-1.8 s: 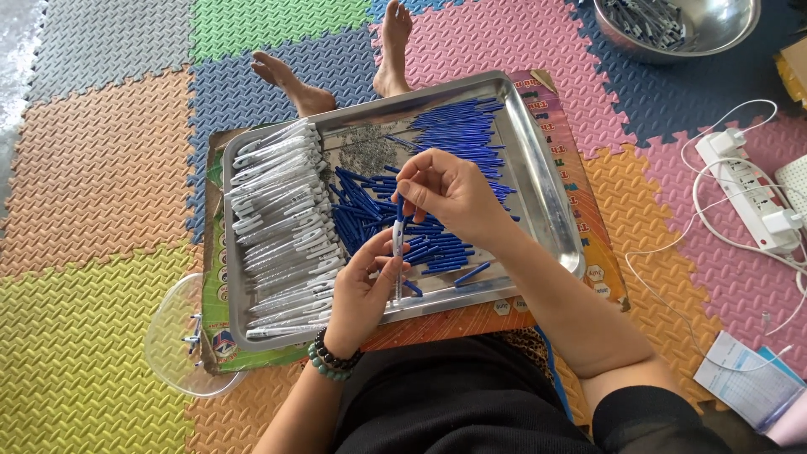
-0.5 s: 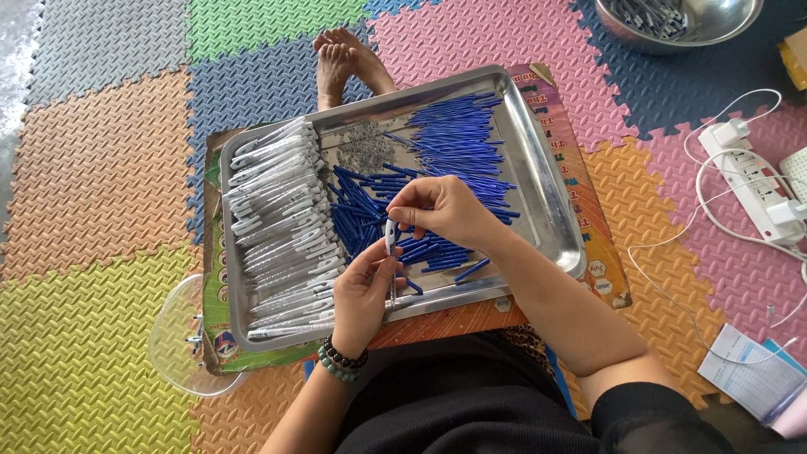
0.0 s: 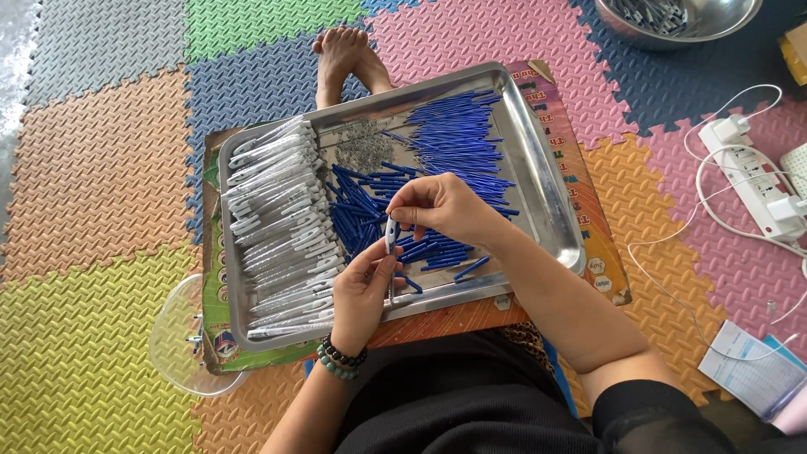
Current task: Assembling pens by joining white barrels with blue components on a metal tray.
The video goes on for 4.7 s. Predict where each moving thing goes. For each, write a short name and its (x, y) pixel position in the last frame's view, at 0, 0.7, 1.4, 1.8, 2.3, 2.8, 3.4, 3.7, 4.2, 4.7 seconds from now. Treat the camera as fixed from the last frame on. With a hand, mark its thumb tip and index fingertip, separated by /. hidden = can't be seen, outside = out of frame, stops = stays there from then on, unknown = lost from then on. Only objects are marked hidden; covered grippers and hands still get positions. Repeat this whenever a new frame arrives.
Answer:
white pen barrel: (391, 255) (392, 258) (394, 257) (178, 239) hidden hidden hidden hidden hidden hidden
white pen barrel: hidden hidden hidden hidden hidden (284, 225) (382, 247) (387, 246) (385, 252) (393, 259)
blue pen plunger tube: (391, 217) hidden hidden (162, 215) hidden hidden hidden hidden hidden hidden
thin blue ink refill: hidden hidden hidden hidden hidden hidden hidden hidden (452, 210) (404, 179)
left hand: (392, 261)/(391, 237) (396, 261)/(394, 237) (396, 262)/(396, 239) (203, 261)/(193, 244) (165, 285)/(145, 270) (277, 236)/(278, 226) (382, 249)/(382, 239) (387, 251)/(386, 238) (393, 258)/(386, 236) (403, 267)/(396, 241)
right hand: (393, 216)/(390, 214) (391, 220)/(392, 216) (392, 223)/(400, 219) (400, 182)/(395, 177) (383, 149)/(361, 152) (379, 154)/(379, 151) (380, 202)/(380, 188) (390, 200)/(377, 195) (455, 204)/(459, 202) (405, 184)/(408, 129)

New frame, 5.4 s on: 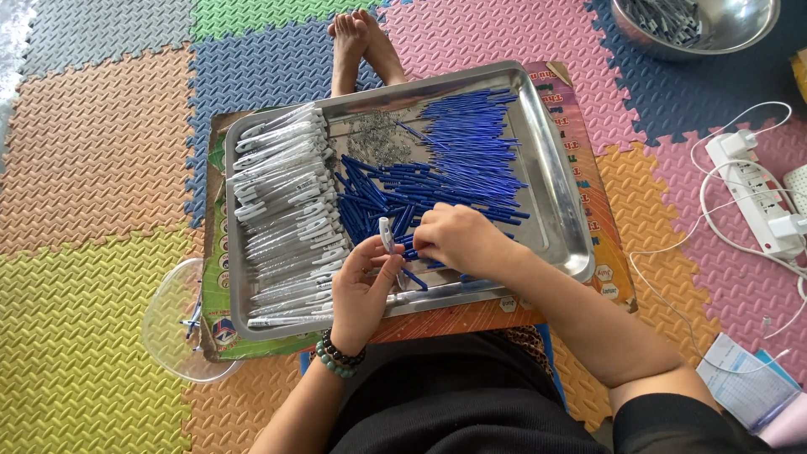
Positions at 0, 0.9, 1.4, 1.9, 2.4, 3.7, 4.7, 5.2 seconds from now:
white pen barrel: (391, 252) (403, 257) (399, 256) (399, 255) (398, 256) (138, 307) hidden hidden
white pen barrel: hidden hidden hidden hidden hidden hidden (292, 237) (388, 247)
blue pen plunger tube: hidden (417, 220) (410, 211) (405, 211) (400, 218) (108, 285) hidden hidden
left hand: (398, 260)/(390, 237) (408, 264)/(405, 239) (405, 264)/(401, 238) (403, 265)/(400, 239) (401, 266)/(399, 241) (146, 308)/(118, 306) (298, 241)/(294, 231) (392, 252)/(394, 231)
right hand: (421, 253)/(425, 249) (424, 209)/(416, 209) (406, 197)/(403, 188) (405, 200)/(398, 200) (402, 214)/(403, 217) (390, 181)/(391, 180) (405, 182)/(402, 181) (401, 204)/(399, 192)

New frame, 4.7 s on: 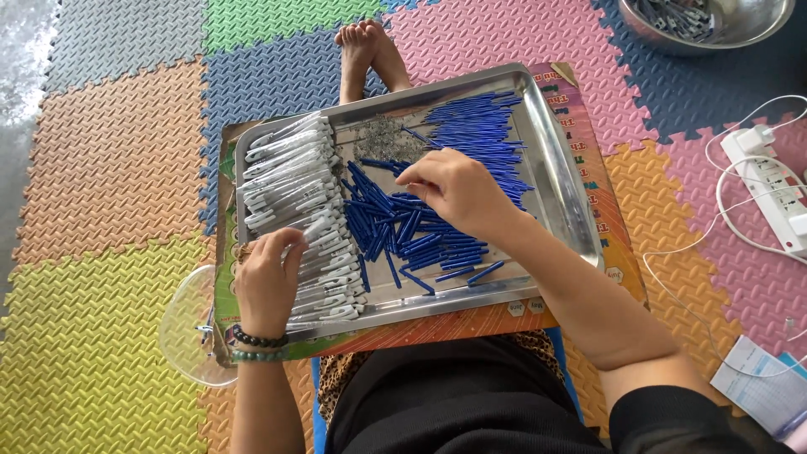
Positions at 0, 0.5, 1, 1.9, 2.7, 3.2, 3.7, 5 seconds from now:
white pen barrel: (298, 242) (392, 251) (398, 257) (402, 255) (415, 262) (401, 261) stops
blue pen plunger tube: hidden hidden hidden hidden hidden hidden (446, 220) (406, 214)
left hand: (303, 246)/(299, 236) (396, 256)/(397, 235) (402, 261)/(404, 239) (403, 264)/(403, 239) (415, 271)/(417, 245) (402, 265)/(405, 241) stops
right hand: (407, 186)/(404, 185) (402, 209)/(399, 197) (407, 222)/(401, 216) (494, 172)/(492, 175) (476, 178)/(461, 184) (476, 241)/(477, 240) (465, 219)/(457, 213) (405, 207)/(402, 204)

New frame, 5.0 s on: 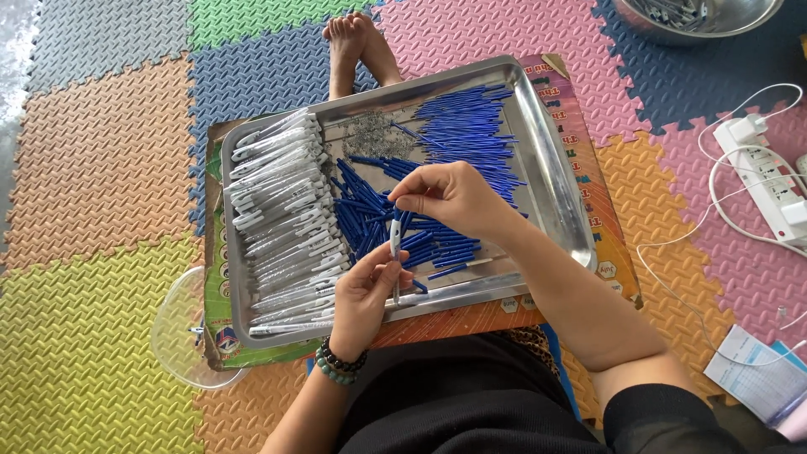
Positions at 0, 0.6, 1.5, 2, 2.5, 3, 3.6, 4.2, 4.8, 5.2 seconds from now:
white pen barrel: (396, 257) (394, 257) (389, 255) (156, 309) hidden hidden hidden hidden hidden hidden
white pen barrel: hidden hidden hidden hidden hidden (301, 293) (390, 260) (393, 264) (390, 255) (386, 252)
blue pen plunger tube: (397, 212) (393, 217) (386, 211) (128, 271) hidden hidden hidden hidden hidden hidden
left hand: (396, 267)/(396, 240) (393, 265)/(394, 239) (389, 264)/(390, 239) (161, 310)/(146, 296) (208, 294)/(192, 277) (321, 298)/(319, 277) (386, 253)/(374, 238) (398, 264)/(384, 240) (400, 270)/(393, 241) (390, 266)/(386, 238)
right hand: (396, 204)/(392, 201) (388, 215)/(392, 212) (391, 212)/(385, 204) (422, 183)/(420, 174) (415, 161)/(420, 159) (413, 171)/(418, 168) (390, 188)/(382, 173) (387, 246)/(380, 238) (437, 150)/(439, 142) (467, 121)/(458, 123)

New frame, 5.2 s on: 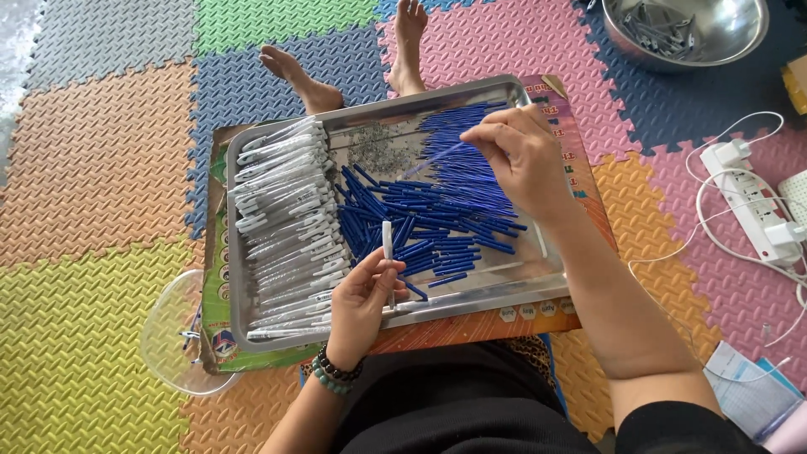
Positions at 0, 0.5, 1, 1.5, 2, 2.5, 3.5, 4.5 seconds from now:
white pen barrel: (388, 260) (399, 262) (402, 268) (393, 264) (399, 269) (402, 272) (399, 269) (394, 265)
thin blue ink refill: (438, 156) (434, 200) hidden hidden hidden hidden hidden hidden
blue pen plunger tube: hidden hidden hidden (490, 249) (424, 228) (414, 231) (405, 226) (394, 222)
left hand: (393, 274)/(389, 247) (401, 277)/(401, 251) (404, 280)/(406, 253) (394, 275)/(394, 248) (404, 280)/(403, 253) (406, 285)/(407, 255) (400, 282)/(402, 253) (396, 276)/(397, 250)
right hand: (476, 136)/(466, 137) (464, 165)/(456, 170) (431, 206)/(413, 203) (502, 254)/(502, 249) (431, 225)/(427, 220) (423, 223)/(414, 222) (408, 217)/(394, 214) (410, 210)/(398, 199)

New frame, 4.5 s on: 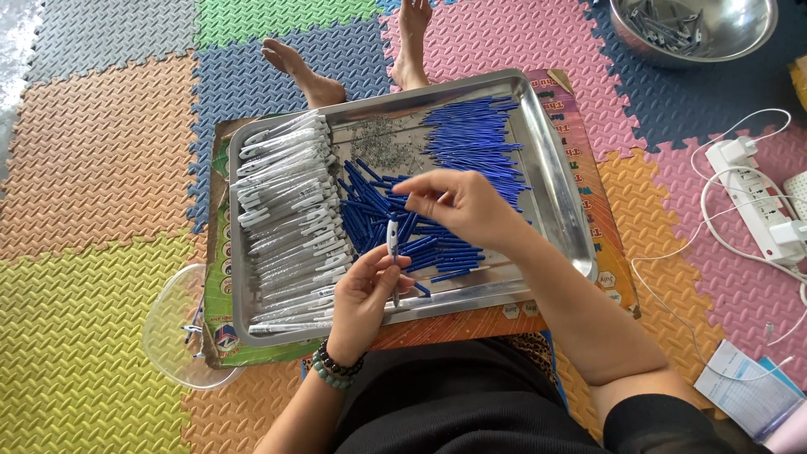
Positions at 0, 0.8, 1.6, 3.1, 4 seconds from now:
white pen barrel: (393, 260) (139, 286) hidden hidden hidden
white pen barrel: hidden hidden hidden (327, 272) (354, 258)
blue pen plunger tube: (393, 217) (83, 255) hidden hidden hidden
left hand: (396, 271)/(396, 244) (142, 289)/(130, 275) (153, 306)/(90, 321) (322, 286)/(324, 276) (336, 257)/(318, 238)
right hand: (409, 205)/(397, 193) (455, 427)/(463, 424) (387, 400)/(372, 387) (409, 159)/(406, 158) (404, 150)/(400, 146)

